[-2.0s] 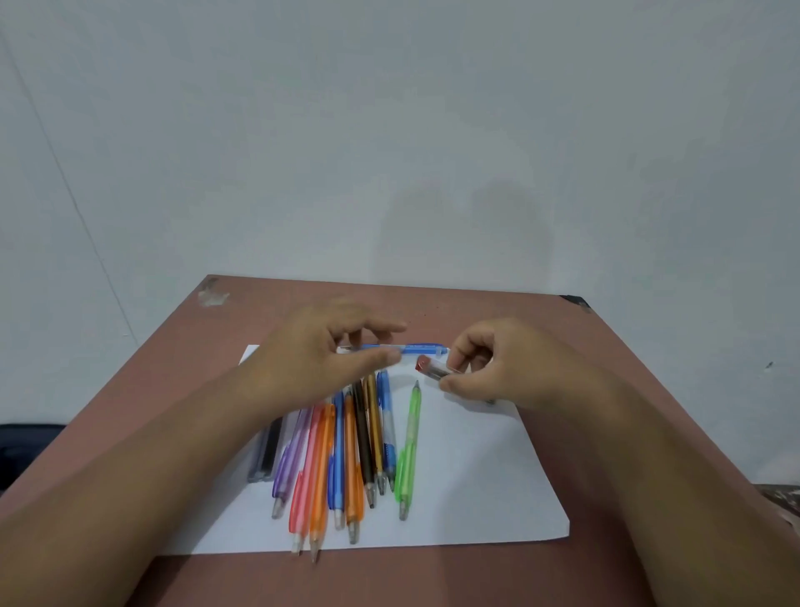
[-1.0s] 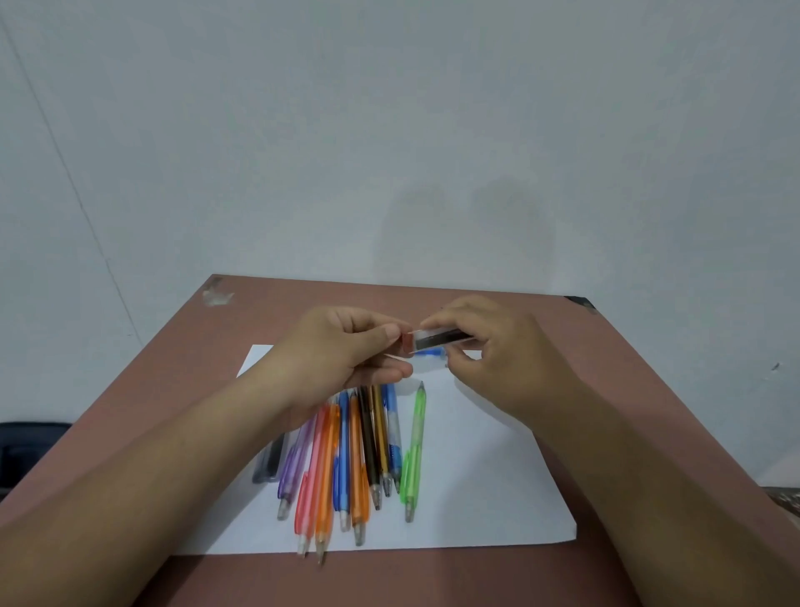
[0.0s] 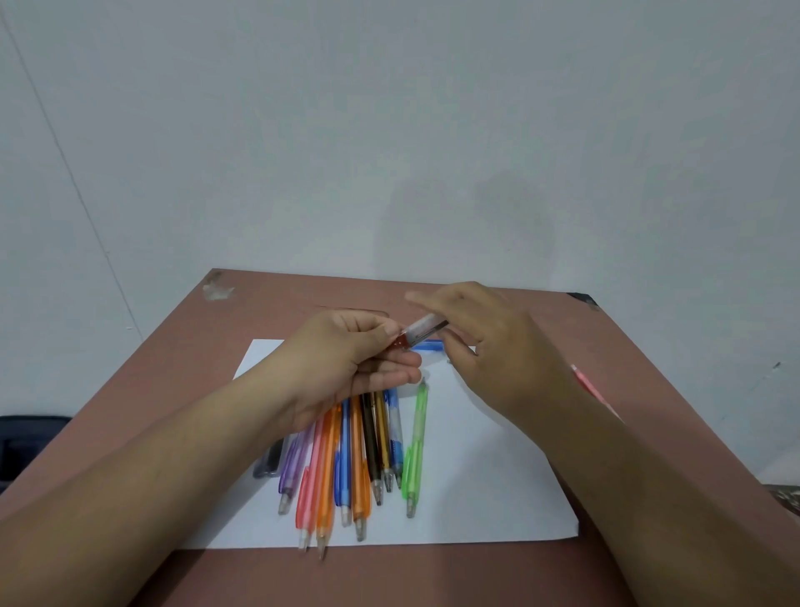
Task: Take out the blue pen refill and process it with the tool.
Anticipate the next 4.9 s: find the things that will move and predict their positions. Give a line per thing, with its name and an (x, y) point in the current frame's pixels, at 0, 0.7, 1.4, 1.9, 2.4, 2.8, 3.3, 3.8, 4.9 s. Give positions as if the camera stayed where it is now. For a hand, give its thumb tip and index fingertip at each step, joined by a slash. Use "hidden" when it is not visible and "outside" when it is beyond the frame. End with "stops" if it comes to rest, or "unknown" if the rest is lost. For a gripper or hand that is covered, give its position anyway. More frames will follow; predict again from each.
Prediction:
clear lead case with red cap: (432, 324) (434, 316) (452, 310) (458, 306) (453, 313) (453, 321) (469, 383) (487, 426) (487, 426)
thin pencil lead: hidden hidden (405, 315) (376, 292) (374, 292) (370, 285) (371, 290) (412, 323) (451, 303)
blue mechanical pencil: (421, 347) (421, 347) (421, 347) (421, 347) (421, 347) (421, 347) (421, 347) (421, 347) (396, 342)
left hand: (394, 331)/(411, 342) (397, 330)/(402, 336) (371, 311)/(375, 320) (334, 291)/(345, 303) (334, 290)/(345, 302) (331, 286)/(345, 300) (338, 285)/(345, 300) (383, 321)/(387, 326) (376, 331)/(383, 332)
right hand: (450, 330)/(416, 298) (453, 323)/(426, 292) (467, 323)/(444, 289) (454, 317)/(452, 293) (443, 331)/(451, 298) (443, 335)/(455, 277) (459, 383)/(432, 339) (441, 340)/(440, 329) (459, 313)/(450, 313)

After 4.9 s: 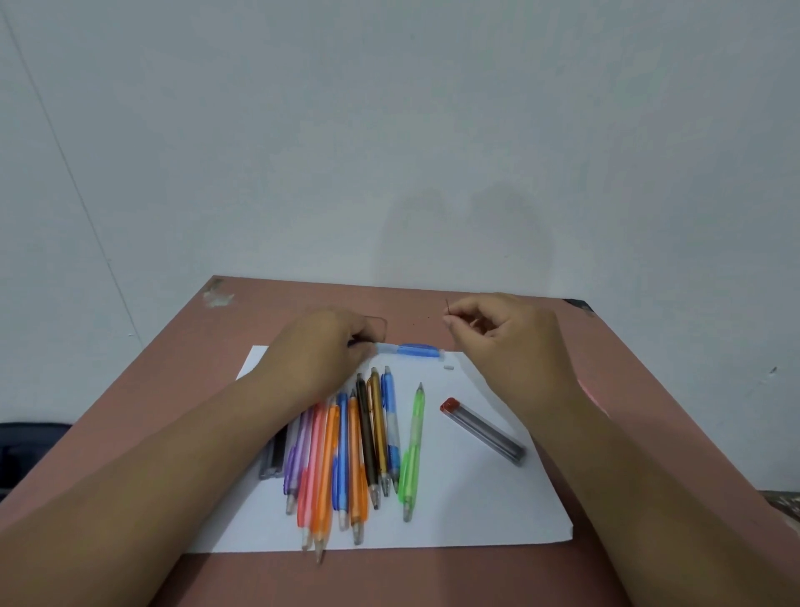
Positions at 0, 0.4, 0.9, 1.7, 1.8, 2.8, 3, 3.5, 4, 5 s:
thin pencil lead: (448, 309) (488, 276) (473, 277) (464, 287) (466, 286) (421, 239) hidden hidden hidden hidden
blue mechanical pencil: (392, 348) (384, 309) (383, 323) (387, 323) (386, 324) (381, 307) (378, 306) (379, 315) stops
tiny white eraser plug: (449, 368) (449, 368) (449, 368) (449, 368) (449, 368) (449, 368) (449, 368) (450, 367) (442, 307) (440, 319)
left hand: (374, 337)/(381, 339) (358, 317)/(384, 303) (367, 325)/(392, 319) (373, 324)/(395, 318) (372, 325)/(395, 319) (365, 327)/(384, 322) (367, 326)/(384, 322) (364, 324)/(384, 322) (359, 325)/(380, 325) (349, 319)/(377, 309)
right hand: (456, 319)/(447, 320) (472, 292)/(470, 285) (456, 298)/(447, 296) (445, 306)/(440, 294) (446, 306)/(440, 293) (457, 306)/(457, 287) (466, 343)/(456, 343) (461, 357)/(459, 371) (455, 312)/(447, 304) (455, 320)/(443, 322)

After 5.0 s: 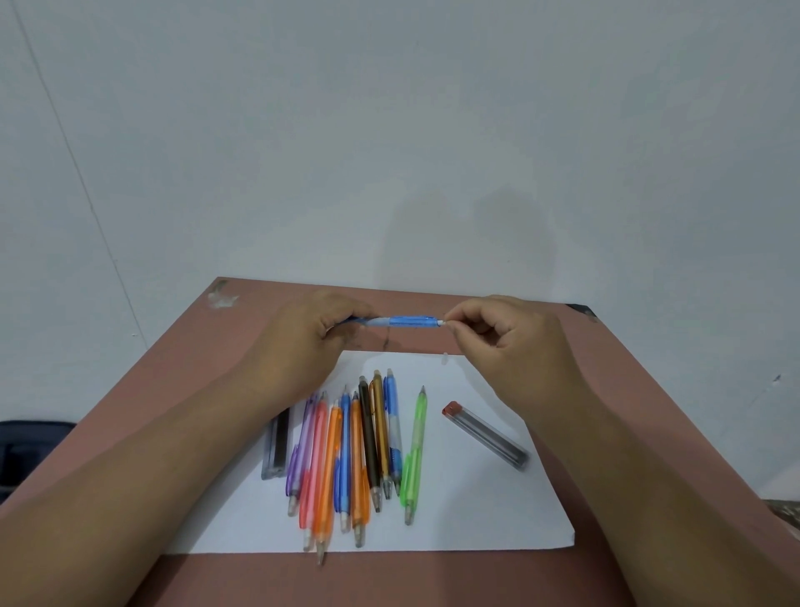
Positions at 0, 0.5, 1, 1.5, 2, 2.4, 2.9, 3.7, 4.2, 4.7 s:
blue mechanical pencil: (388, 322) (388, 322) (389, 327) (392, 333) (393, 332) (387, 329) (381, 338) (389, 330) (390, 330) (382, 322)
tiny white eraser plug: (444, 323) (443, 323) (446, 335) (447, 340) (446, 334) (462, 303) (453, 306) (444, 310) (445, 320) (437, 317)
left hand: (353, 321)/(381, 312) (351, 324)/(381, 314) (357, 326)/(383, 314) (354, 336)/(384, 319) (359, 332)/(386, 317) (366, 333)/(385, 335) (376, 338)/(392, 340) (366, 335)/(390, 335) (361, 336)/(388, 337) (354, 324)/(379, 326)
right hand: (459, 324)/(446, 325) (454, 322)/(446, 324) (458, 333)/(449, 337) (462, 339)/(449, 354) (461, 327)/(452, 340) (473, 303)/(465, 308) (464, 305)/(459, 309) (452, 313)/(460, 274) (461, 319)/(451, 285) (455, 357)/(447, 345)

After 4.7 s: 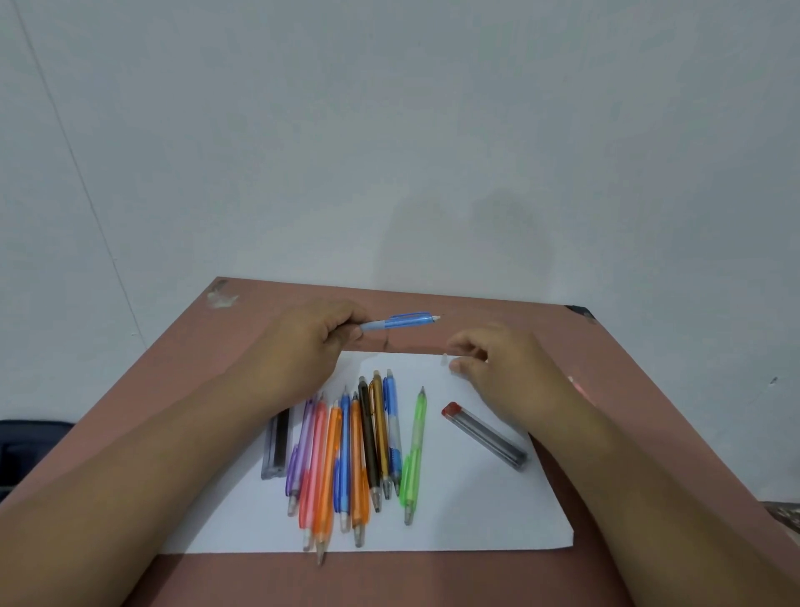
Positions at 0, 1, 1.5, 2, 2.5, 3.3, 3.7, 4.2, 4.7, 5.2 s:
blue mechanical pencil: (382, 323) (384, 325) (384, 324) (421, 328) (502, 325) (514, 331) stops
small clear pencil cap: (444, 360) (445, 316) (443, 319) (499, 307) (564, 291) hidden hidden hidden hidden hidden
left hand: (354, 325)/(379, 327) (359, 328)/(382, 326) (359, 326)/(382, 321) (406, 355)/(421, 331) (394, 305)/(440, 357) (401, 321)/(444, 361) (403, 324)/(446, 361) (410, 352)/(445, 361) (419, 368)/(444, 360) (428, 368)/(445, 362)
right hand: (454, 357)/(447, 346) (452, 317)/(450, 308) (451, 320)/(447, 314) (467, 296)/(438, 304) (561, 279)/(547, 313) (565, 292)/(556, 320) (562, 291)/(555, 319) (564, 292)/(553, 318) (564, 292)/(555, 319) (558, 296)/(554, 321)

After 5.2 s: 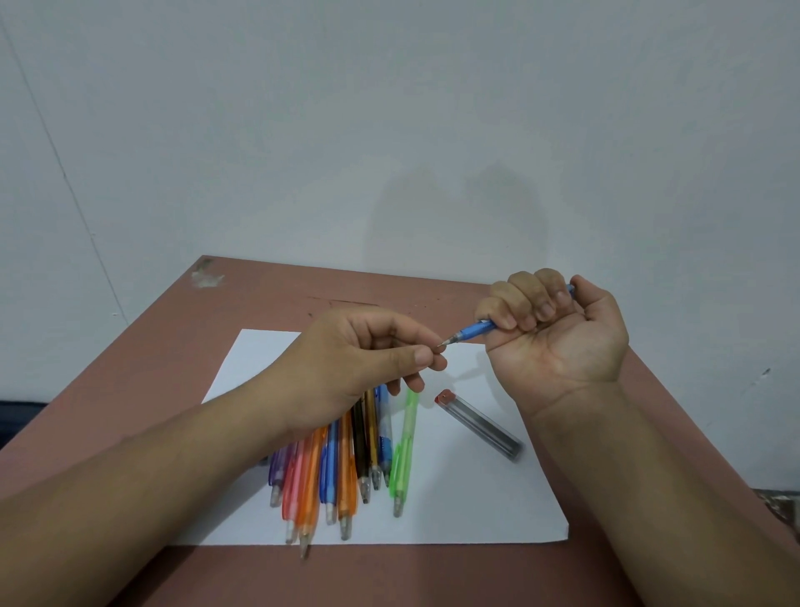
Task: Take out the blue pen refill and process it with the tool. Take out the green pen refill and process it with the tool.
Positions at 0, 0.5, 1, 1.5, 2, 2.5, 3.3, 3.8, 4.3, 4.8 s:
blue mechanical pencil: (510, 315) (503, 317) (498, 315) (474, 297) (638, 385) (622, 420) (586, 387) stops
small clear pencil cap: hidden hidden (561, 285) (494, 236) (588, 327) hidden hidden hidden hidden hidden
green mechanical pencil: (405, 449) (405, 449) (405, 449) (405, 449) (405, 449) (405, 449) (405, 449) (406, 442) (370, 302) (345, 309)
blue mechanical pencil: (384, 426) (384, 426) (384, 426) (384, 426) (384, 426) (384, 426) (384, 426) (384, 426) (384, 426) (401, 415)
small clear pencil cap: (398, 509) (398, 509) (398, 509) (398, 509) (398, 509) (398, 509) (398, 509) (384, 496) (347, 253) (368, 244)
left hand: (422, 354)/(440, 348) (427, 354)/(434, 352) (425, 350)/(432, 352) (436, 360)/(439, 356) (559, 381)/(555, 371) (599, 430)/(552, 411) (388, 347)/(391, 353) (367, 342)/(377, 339) (373, 312)/(388, 302) (352, 302)/(365, 316)
right hand: (561, 280)/(556, 306) (556, 280)/(551, 306) (559, 270)/(543, 300) (466, 280)/(450, 271) (618, 369)/(600, 372) (594, 391)/(596, 407) (451, 385)/(431, 373) (421, 391)/(407, 393) (391, 330)/(379, 328) (403, 394)/(399, 392)

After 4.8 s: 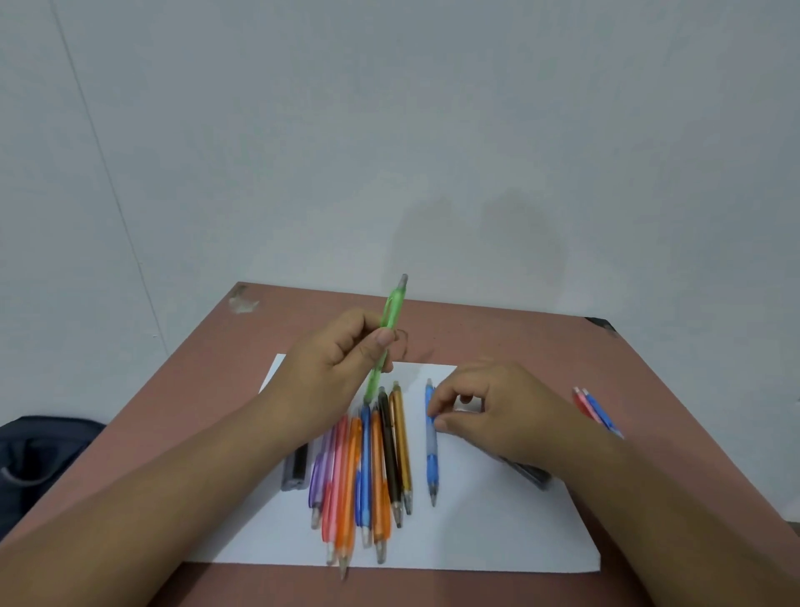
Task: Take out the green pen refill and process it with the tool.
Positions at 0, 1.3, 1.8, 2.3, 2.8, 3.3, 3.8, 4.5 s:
green mechanical pencil: (385, 342) (416, 362) (411, 364) (411, 366) (414, 368) (411, 368) (410, 367) (425, 356)
blue mechanical pencil: (431, 441) (407, 435) stops
small clear pencil cap: (404, 280) (462, 344) (466, 384) stops
tiny white eraser plug: hidden (451, 348) (446, 349) (446, 352) (451, 358) (465, 362) (476, 401) (476, 401)
left hand: (386, 332)/(397, 344) (411, 357)/(413, 361) (402, 365)/(409, 359) (403, 365)/(410, 362) (404, 368)/(411, 362) (405, 366)/(409, 363) (404, 369)/(409, 361) (399, 358)/(414, 342)
right hand: (432, 420)/(428, 417) (476, 339)/(470, 339) (472, 378)/(455, 362) (466, 360)/(460, 345) (457, 358)/(450, 359) (472, 358)/(469, 367) (481, 391)/(478, 390) (469, 355)/(459, 348)

